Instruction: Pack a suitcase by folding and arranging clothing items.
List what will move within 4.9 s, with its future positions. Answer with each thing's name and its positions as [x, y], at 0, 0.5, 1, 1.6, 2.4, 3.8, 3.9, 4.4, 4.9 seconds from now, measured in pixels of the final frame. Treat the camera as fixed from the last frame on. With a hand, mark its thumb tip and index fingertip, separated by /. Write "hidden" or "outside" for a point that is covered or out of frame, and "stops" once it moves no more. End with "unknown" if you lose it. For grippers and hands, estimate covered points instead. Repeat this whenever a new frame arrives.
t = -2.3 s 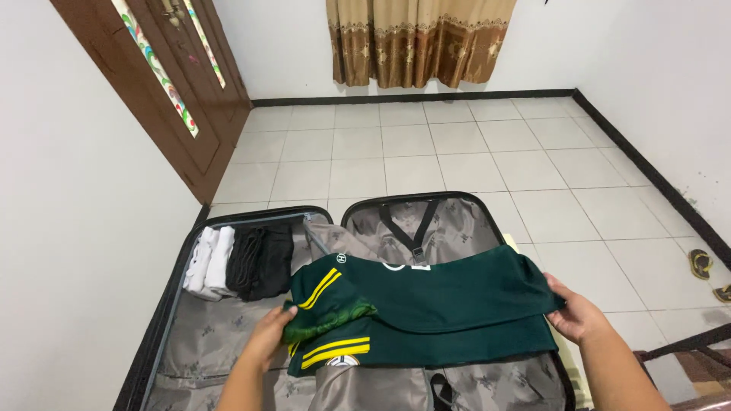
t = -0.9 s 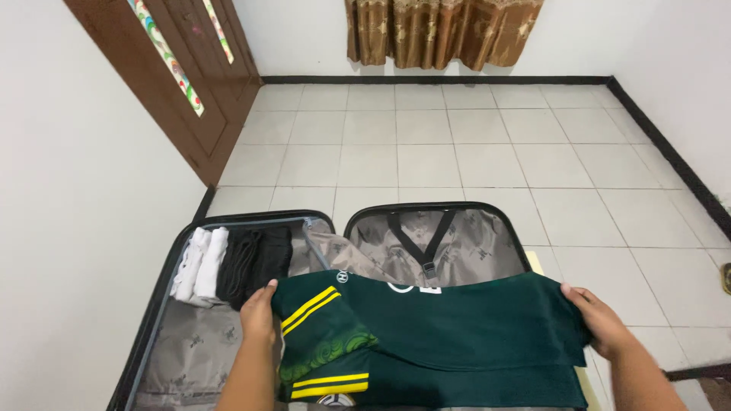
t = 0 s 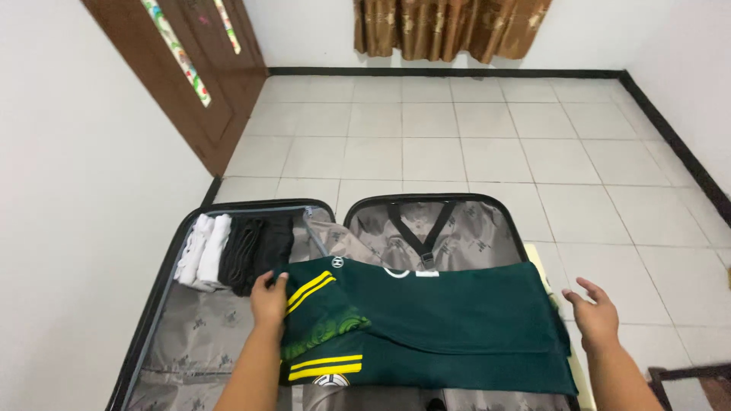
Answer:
green jersey with yellow stripes: [423, 324] [431, 324] [416, 325] [421, 321] [404, 323] [416, 316] [416, 318] [436, 315] [395, 347]
left hand: [281, 274]/[270, 275] [308, 313]/[308, 287] [265, 274]/[271, 271] [294, 292]/[293, 291] [410, 320]/[401, 283] [481, 317]/[461, 291] [484, 318]/[463, 291] [460, 304]/[433, 282] [355, 261]/[388, 258]
right hand: [563, 291]/[573, 277] [360, 289]/[362, 268] [343, 277]/[351, 269] [356, 293]/[352, 274] [526, 294]/[543, 290] [536, 304]/[515, 317] [537, 302]/[512, 314] [573, 285]/[559, 286] [424, 263]/[422, 241]

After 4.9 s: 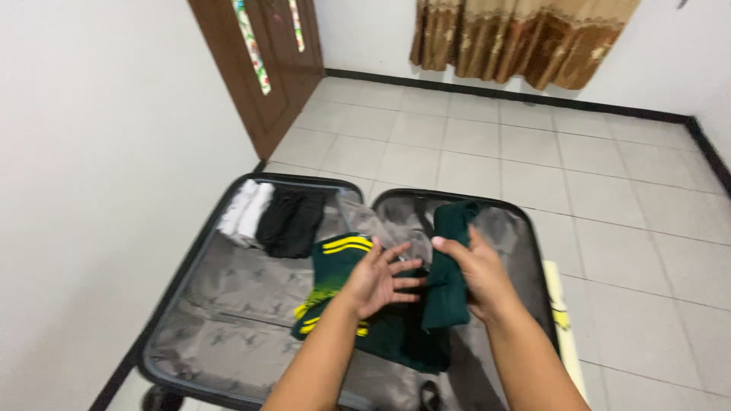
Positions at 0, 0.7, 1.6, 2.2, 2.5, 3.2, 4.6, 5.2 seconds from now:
green jersey with yellow stripes: [400, 314] [344, 292] [354, 292] [365, 289] [377, 289] [337, 278] [346, 290] [340, 285]
left hand: [377, 239]/[408, 245] [299, 264]/[304, 250] [334, 269]/[327, 247] [379, 284]/[369, 254] [397, 261]/[392, 237] [349, 255]/[367, 243] [375, 256]/[373, 249] [330, 265]/[353, 268]
right hand: [439, 242]/[442, 226] [396, 274]/[410, 265] [403, 305]/[413, 321] [426, 287]/[418, 285] [434, 282]/[428, 276] [329, 265]/[342, 242] [367, 277]/[383, 264] [355, 272]/[363, 279]

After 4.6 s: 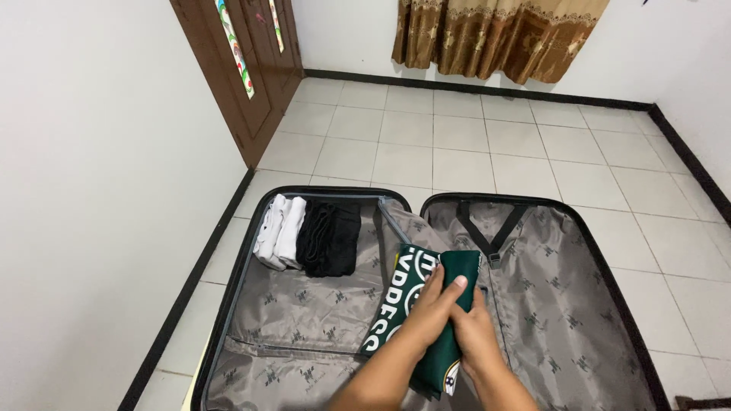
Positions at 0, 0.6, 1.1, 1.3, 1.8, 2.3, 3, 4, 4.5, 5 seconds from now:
green jersey with yellow stripes: [423, 314] [405, 307] [455, 319] [458, 323] [404, 278] [377, 256] [347, 236] [336, 232] [340, 234] [346, 242]
left hand: [461, 278]/[439, 266] [389, 287]/[413, 287] [449, 291]/[426, 274] [448, 283]/[430, 281] [346, 243]/[378, 248] [350, 253]/[348, 238] [332, 258]/[323, 227] [338, 271]/[318, 234] [339, 278]/[325, 237] [423, 262]/[408, 220]
right hand: [447, 299]/[454, 282] [423, 293]/[425, 298] [469, 294]/[450, 290] [473, 288]/[455, 287] [410, 281]/[404, 270] [378, 259]/[396, 237] [338, 242]/[356, 226] [341, 221]/[353, 219] [347, 226]/[366, 214] [438, 222]/[460, 193]

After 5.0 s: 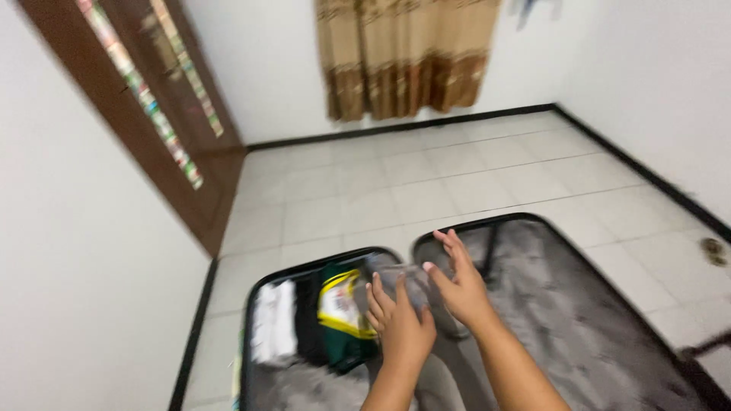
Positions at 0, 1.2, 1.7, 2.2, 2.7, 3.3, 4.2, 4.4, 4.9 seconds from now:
red button-up shirt: hidden outside outside outside [630, 263] [528, 356] [611, 323] [625, 317] [645, 302]
left hand: [426, 308]/[399, 271] outside outside outside [531, 314]/[524, 287] [474, 281]/[471, 276] [600, 270]/[594, 256] [575, 278]/[558, 258] [591, 261]/[574, 239]
right hand: [428, 266]/[438, 233] outside outside unknown

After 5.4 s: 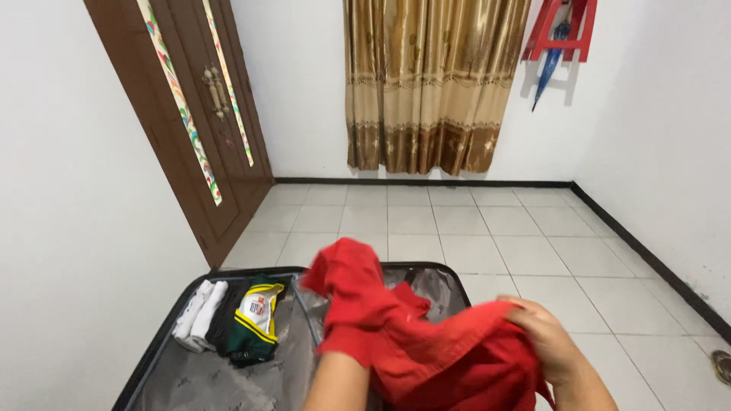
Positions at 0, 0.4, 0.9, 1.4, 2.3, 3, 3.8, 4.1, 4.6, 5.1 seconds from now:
red button-up shirt: [423, 342] [413, 335] [405, 318] [427, 315] [397, 352] [379, 325] [390, 325] [355, 343] [352, 334] [338, 297]
left hand: [435, 273]/[432, 256] [406, 312]/[409, 298] [437, 274]/[444, 267] [290, 261]/[296, 247] [350, 282]/[336, 300] [426, 308]/[434, 296] [227, 265]/[225, 258] [364, 301]/[348, 250] [317, 245]/[331, 252] [306, 227]/[282, 190]
right hand: [510, 309]/[493, 305] [429, 285]/[426, 286] [417, 324]/[422, 276] [527, 268]/[518, 265] [426, 315]/[428, 308] [306, 359]/[300, 351] [482, 261]/[471, 266] [386, 262]/[380, 274] [370, 295]/[386, 262] [374, 230]/[381, 224]

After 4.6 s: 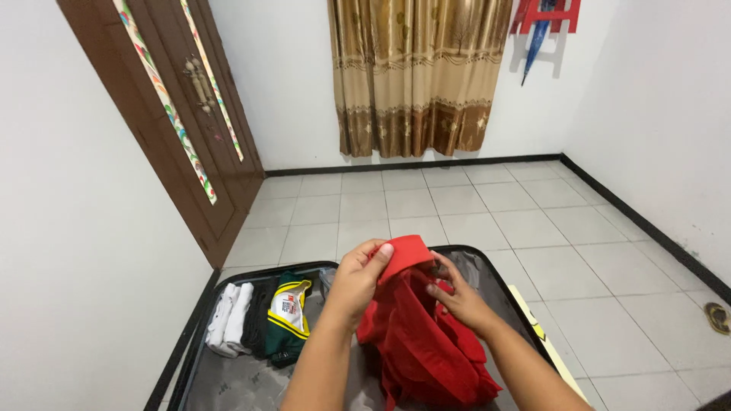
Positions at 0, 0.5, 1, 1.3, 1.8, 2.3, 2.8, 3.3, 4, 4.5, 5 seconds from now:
red button-up shirt: [423, 331] [408, 296] [419, 261] [415, 242] [456, 196] [430, 261] [420, 248] [422, 313] [417, 330] [412, 346] [421, 348]
left hand: [388, 246]/[400, 251] [379, 228]/[349, 192] [344, 170]/[342, 156] [313, 142]/[308, 138] [221, 64]/[222, 69] [327, 184]/[325, 188] [329, 191]/[328, 192] [420, 255]/[409, 240] [393, 329]/[391, 318] outside [425, 346]/[424, 349]
right hand: [426, 290]/[435, 257] [429, 226]/[434, 219] [492, 181]/[484, 170] [532, 163]/[529, 150] [648, 6]/outside [508, 184]/[500, 180] [485, 177]/[482, 181] [434, 237]/[432, 215] [459, 319]/[463, 311] outside [448, 349]/[456, 350]

